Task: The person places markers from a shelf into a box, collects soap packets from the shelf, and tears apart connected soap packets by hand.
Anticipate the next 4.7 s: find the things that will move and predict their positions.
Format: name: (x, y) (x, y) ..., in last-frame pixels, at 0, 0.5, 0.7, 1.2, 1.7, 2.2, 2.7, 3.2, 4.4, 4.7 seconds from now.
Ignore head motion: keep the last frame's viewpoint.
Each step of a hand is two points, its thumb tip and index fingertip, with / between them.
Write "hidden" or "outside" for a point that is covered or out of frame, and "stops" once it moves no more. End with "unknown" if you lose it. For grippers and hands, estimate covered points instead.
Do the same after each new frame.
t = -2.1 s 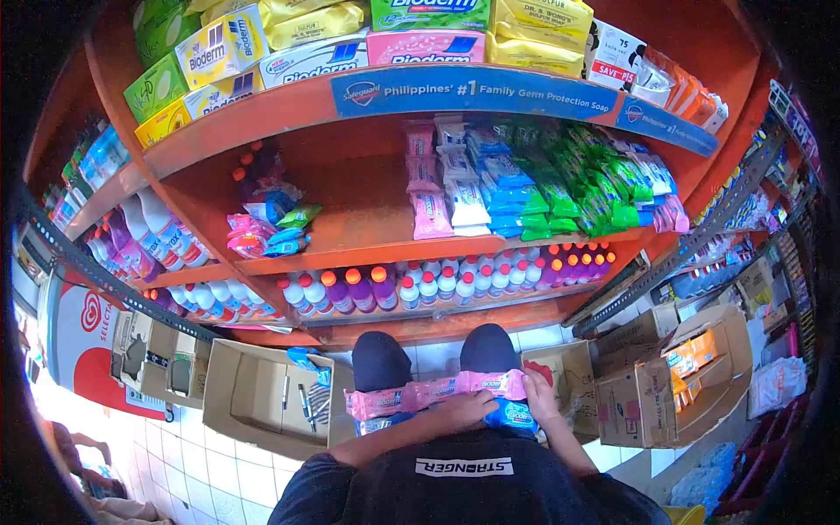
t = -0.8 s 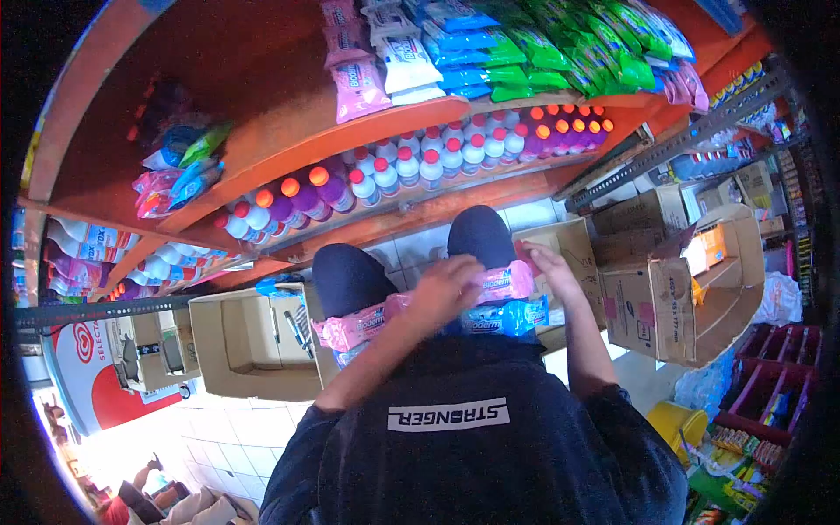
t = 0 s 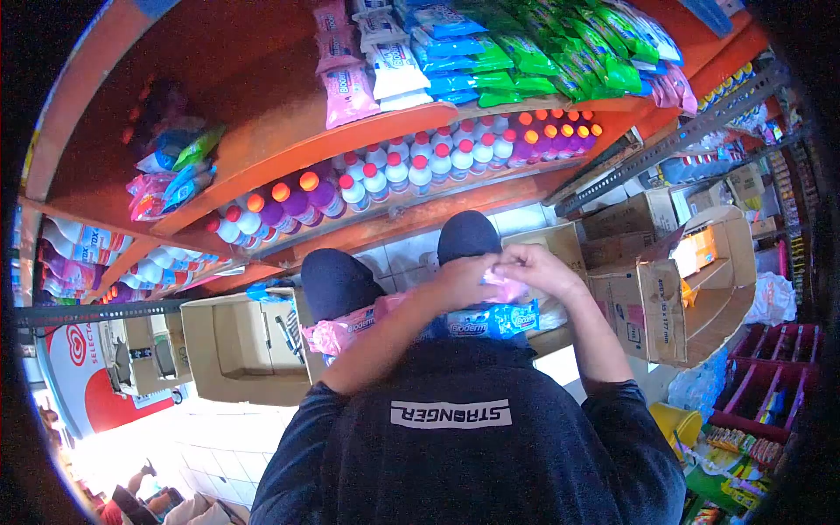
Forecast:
pink soap packet: (505, 283) (483, 269) (517, 269) (517, 281) (515, 291) (508, 277) (476, 283) (426, 238) (322, 25) (340, 28)
pink soap packet: hidden hidden hidden (466, 290) (456, 303) (452, 299) (426, 308) (367, 273) (406, 307) (399, 301)
pink soap packet: (339, 331) (326, 334) (331, 332) (330, 333) (324, 338) (312, 342) (282, 350) hidden (302, 344) (306, 340)
left hand: (499, 293)/(495, 266) (454, 278)/(452, 255) (494, 276)/(495, 240) (499, 269)/(494, 269) (492, 280)/(485, 284) (490, 298)/(489, 276) (443, 305)/(448, 295) (377, 279)/(380, 259) (412, 299)/(418, 294) (404, 298)/(412, 294)
right hand: (498, 272)/(503, 270) (513, 273)/(509, 262) (514, 270)/(521, 264) (506, 274)/(510, 266) (496, 287)/(501, 287) (504, 297)/(505, 282) (467, 302)/(466, 287) (403, 276)/(411, 241) outside (315, 13)/outside

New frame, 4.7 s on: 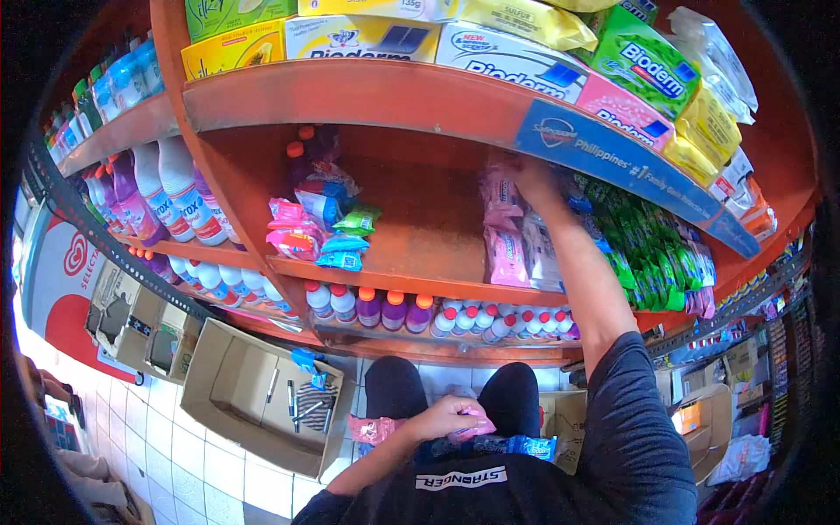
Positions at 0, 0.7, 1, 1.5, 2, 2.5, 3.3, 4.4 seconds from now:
pink soap packet: (472, 424) (476, 383) (545, 370) (519, 410) (537, 423) (531, 421) (531, 412) (526, 392)
pink soap packet: hidden hidden hidden hidden hidden (501, 422) (501, 418) (489, 401)
pink soap packet: (373, 429) (372, 429) (391, 432) (387, 431) (388, 432) (388, 433) (384, 432) (369, 430)
left hand: (481, 423)/(483, 421) (482, 363)/(484, 361) (538, 398)/(526, 337) (506, 422)/(508, 403) (534, 419)/(531, 407) (531, 409)/(528, 409) (527, 416)/(520, 409) (512, 404)/(507, 397)
right hand: (499, 165)/(505, 140) (503, 360)/(497, 298) (551, 377)/(558, 351) (550, 405)/(550, 382) (540, 416)/(542, 411) (539, 414)/(540, 415) (536, 415)/(536, 409) (528, 402)/(526, 391)

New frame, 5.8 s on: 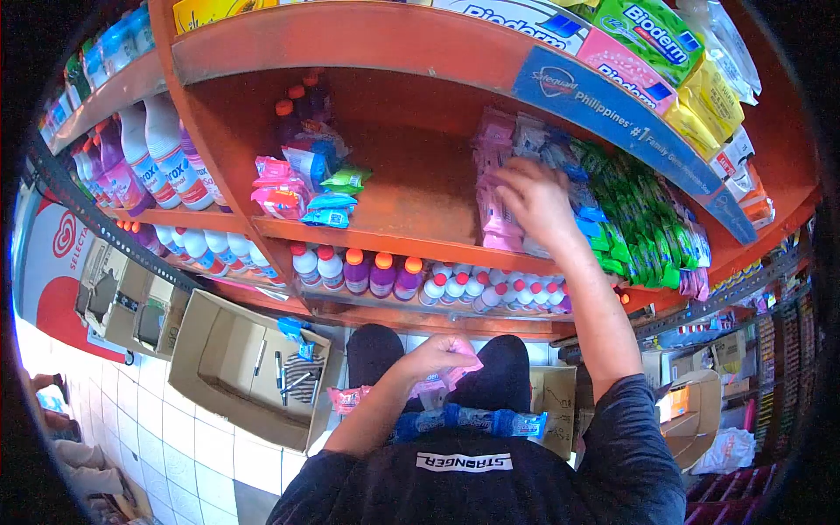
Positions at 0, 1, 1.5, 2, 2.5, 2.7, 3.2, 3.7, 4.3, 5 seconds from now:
pink soap packet: (455, 364) (530, 379) (500, 396) (496, 396) (501, 386) (501, 384) (527, 372) (554, 178) (499, 150) (498, 151)
pink soap packet: hidden (477, 393) hidden hidden hidden (482, 386) (468, 367) (455, 365) stops
pink soap packet: (349, 399) (363, 395) (372, 399) (374, 398) (370, 400) (371, 399) (363, 396) (355, 391) stops
left hand: (473, 362)/(471, 362) (494, 377)/(491, 361) (493, 392)/(487, 385) (495, 388)/(490, 388) (492, 392)/(488, 381) (495, 387)/(491, 380) (482, 367)/(481, 365) (468, 361)/(477, 353) (466, 365)/(474, 354) (467, 341)/(468, 324)
right hand: (502, 194)/(500, 172) (549, 367)/(546, 364) (505, 395)/(505, 378) (501, 393)/(502, 391) (504, 392)/(505, 383) (503, 390)/(504, 383) (526, 375)/(524, 370) (567, 158)/(568, 137) (498, 133)/(516, 106) (478, 180)/(486, 161)

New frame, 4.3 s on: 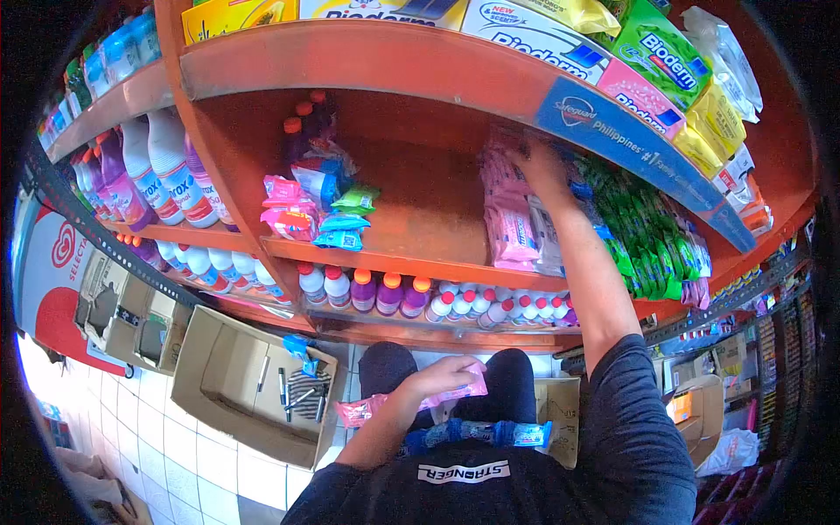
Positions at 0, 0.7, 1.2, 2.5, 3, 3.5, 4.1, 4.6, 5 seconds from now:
pink soap packet: (459, 385) (461, 380) (409, 397) (450, 411) (441, 411) (451, 411) (458, 402) (454, 401) (453, 393)
pink soap packet: (360, 411) (360, 410) (357, 413) hidden hidden hidden (369, 397) stops
left hand: (475, 381)/(482, 370) (476, 358)/(476, 341) (401, 328)/(414, 319) (437, 411)/(428, 407) (432, 404)/(432, 403) (435, 404)/(432, 401) (441, 402)/(435, 395) (442, 392)/(438, 392) (442, 404)/(430, 392)
right hand: (505, 152)/(522, 124) (492, 203)/(499, 183) (426, 397)/(420, 377) (442, 413)/(442, 407) (439, 408)/(440, 402) (442, 406)/(442, 402) (452, 399)/(450, 392) stops

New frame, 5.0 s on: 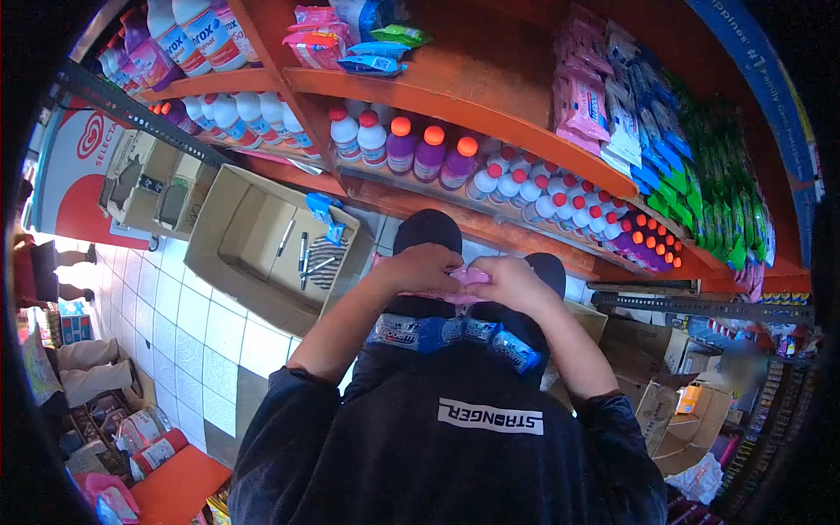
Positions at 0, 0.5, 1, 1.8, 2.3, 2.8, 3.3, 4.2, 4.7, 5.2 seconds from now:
pink soap packet: (476, 281) (481, 281) (485, 280) (498, 281) (631, 141) (591, 96) (582, 101) (591, 104) stops
pink soap packet: (444, 290) (436, 289) (440, 289) (448, 280) (453, 268) (440, 263) (443, 263) (442, 288) (439, 295) (443, 295)
pink soap packet: (381, 264) (374, 261) (375, 266) (376, 273) (406, 284) (400, 282) (402, 282) (405, 283) (412, 299) (421, 301)
left hand: (460, 291)/(452, 274) (464, 283)/(460, 279) (464, 296)/(460, 287) (467, 285)/(466, 281) (472, 279)/(469, 271) (459, 273)/(460, 263) (462, 273)/(466, 256) (419, 266)/(419, 238) (424, 291)/(421, 269) (429, 288)/(426, 280)
right hand: (471, 289)/(473, 276) (475, 288)/(478, 279) (477, 299)/(480, 284) (493, 290)/(492, 284) (648, 123)/(655, 86) (596, 65)/(617, 48) (574, 96)/(594, 80) (437, 287)/(441, 264) (435, 289)/(439, 277) (441, 287)/(444, 281)

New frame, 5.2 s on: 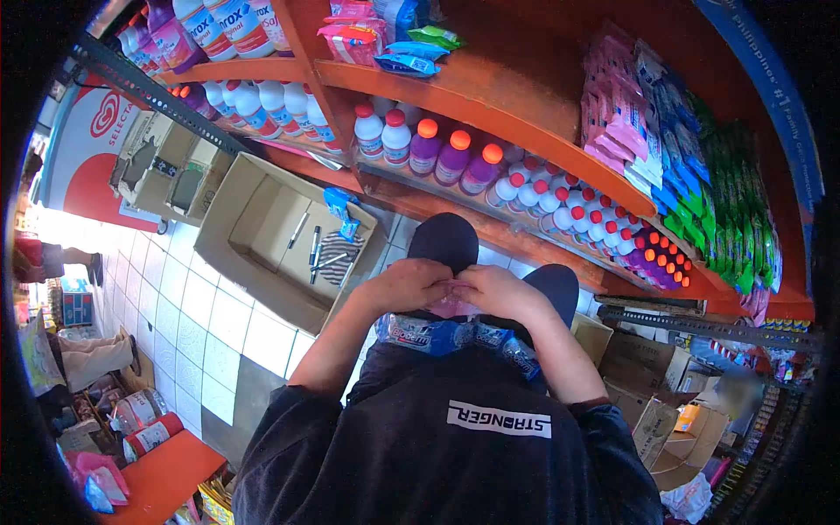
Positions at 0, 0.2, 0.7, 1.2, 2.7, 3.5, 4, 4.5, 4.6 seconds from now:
pink soap packet: (459, 301) (462, 305) (479, 304) (503, 303) (656, 242) (628, 57) (629, 46) (656, 43) (656, 43)
pink soap packet: (437, 304) (440, 308) (443, 307) (464, 306) (412, 231) (436, 255) (440, 252) (592, 142) (642, 127)
left hand: (447, 292)/(443, 284) (454, 291)/(452, 290) (460, 308)/(456, 295) (492, 307)/(480, 299) (409, 200)/(420, 204) (432, 249)/(439, 216) (438, 248)/(440, 215) (598, 118)/(595, 93) (628, 85)/(613, 64)
right hand: (458, 292)/(461, 286) (464, 295)/(468, 292) (483, 306)/(482, 298) (509, 305)/(509, 299) (648, 246)/(648, 215) (627, 25)/(650, 5) (640, 31)/(653, 13) (601, 219)/(592, 181) (651, 186)/(654, 149)

